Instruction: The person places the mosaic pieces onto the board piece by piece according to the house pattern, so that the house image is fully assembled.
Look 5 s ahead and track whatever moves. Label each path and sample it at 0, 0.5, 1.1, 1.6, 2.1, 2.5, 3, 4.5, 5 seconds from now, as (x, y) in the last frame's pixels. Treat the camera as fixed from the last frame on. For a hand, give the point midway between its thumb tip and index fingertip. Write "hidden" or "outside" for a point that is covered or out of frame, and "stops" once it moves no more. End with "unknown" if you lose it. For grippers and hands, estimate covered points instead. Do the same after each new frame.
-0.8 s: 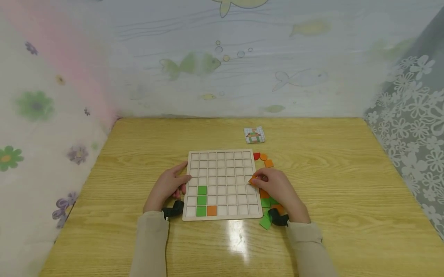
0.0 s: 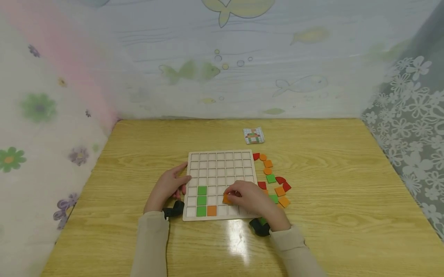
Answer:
orange square tile: (227, 199) (222, 206) (222, 210) (221, 205) stops
green square tile: (271, 178) (271, 178) (271, 178) (271, 178) (271, 178) (271, 174) (271, 175) (271, 174) (255, 185)
right hand: (224, 197) (220, 202) (220, 206) (242, 181) (266, 170) (269, 173) (269, 175) (267, 173) (251, 181)

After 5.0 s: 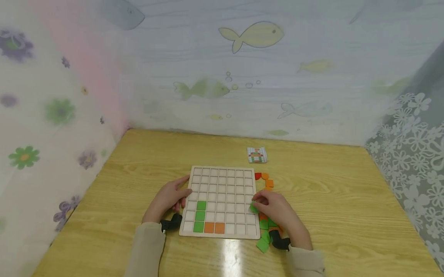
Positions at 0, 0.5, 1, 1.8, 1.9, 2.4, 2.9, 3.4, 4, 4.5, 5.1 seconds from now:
green square tile: (254, 209) (231, 218) (228, 224) stops
green square tile: (272, 223) (272, 223) (272, 223) (272, 223) (272, 223) (272, 223) (272, 223) (272, 223) (269, 218) (270, 215) (238, 213)
right hand: (250, 204) (229, 216) (225, 221) (226, 219) (227, 216) (241, 208) (225, 226) (230, 220) (260, 217) (266, 216) (236, 211)

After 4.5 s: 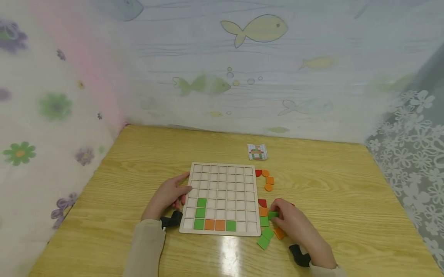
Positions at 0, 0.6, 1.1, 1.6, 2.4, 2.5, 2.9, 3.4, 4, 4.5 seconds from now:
green square tile: (273, 215) (240, 213) (231, 212) stops
green square tile: (264, 222) (264, 222) (264, 222) (264, 222) (264, 222) (264, 222) (265, 221) (266, 216) (250, 206) (238, 202)
right hand: (269, 215) (238, 211) (228, 210) (229, 212) (258, 218) (260, 220) (261, 223) (261, 215) (246, 204) (234, 200)

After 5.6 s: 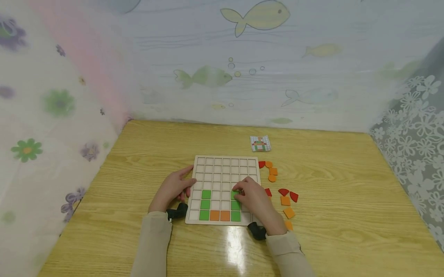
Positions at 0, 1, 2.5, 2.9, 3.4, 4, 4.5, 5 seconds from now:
orange square tile: (289, 225) hidden (285, 222) (263, 203) (221, 188) (206, 183) stops
right hand: (232, 194) (240, 193) (281, 223) (259, 201) (219, 186) (205, 181) (205, 180) (216, 183)

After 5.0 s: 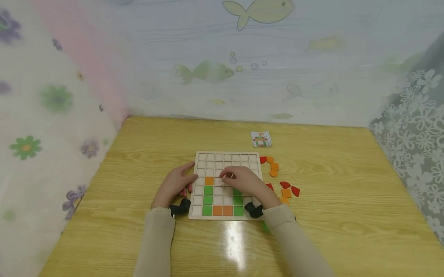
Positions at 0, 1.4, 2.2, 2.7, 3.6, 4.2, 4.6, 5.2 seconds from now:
orange square tile: (284, 202) (282, 201) (268, 188) (242, 178) (223, 178) (217, 181) stops
right hand: (219, 179) (280, 202) (264, 187) (239, 178) (221, 176) (217, 178) (216, 178) (226, 173)

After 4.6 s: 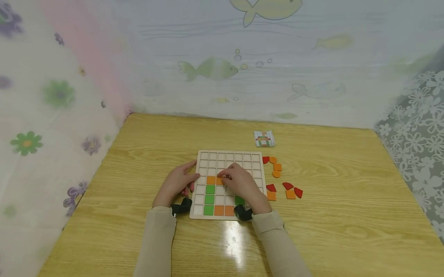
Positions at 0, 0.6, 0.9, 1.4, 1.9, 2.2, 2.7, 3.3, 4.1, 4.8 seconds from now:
orange square tile: (291, 194) (291, 194) (291, 194) (290, 194) (290, 194) (290, 194) (292, 196) (289, 198) (283, 192) (262, 184)
right hand: (218, 178) (229, 173) (241, 175) (263, 185) (282, 190) (285, 193) (287, 196) (284, 198) (279, 195) (257, 187)

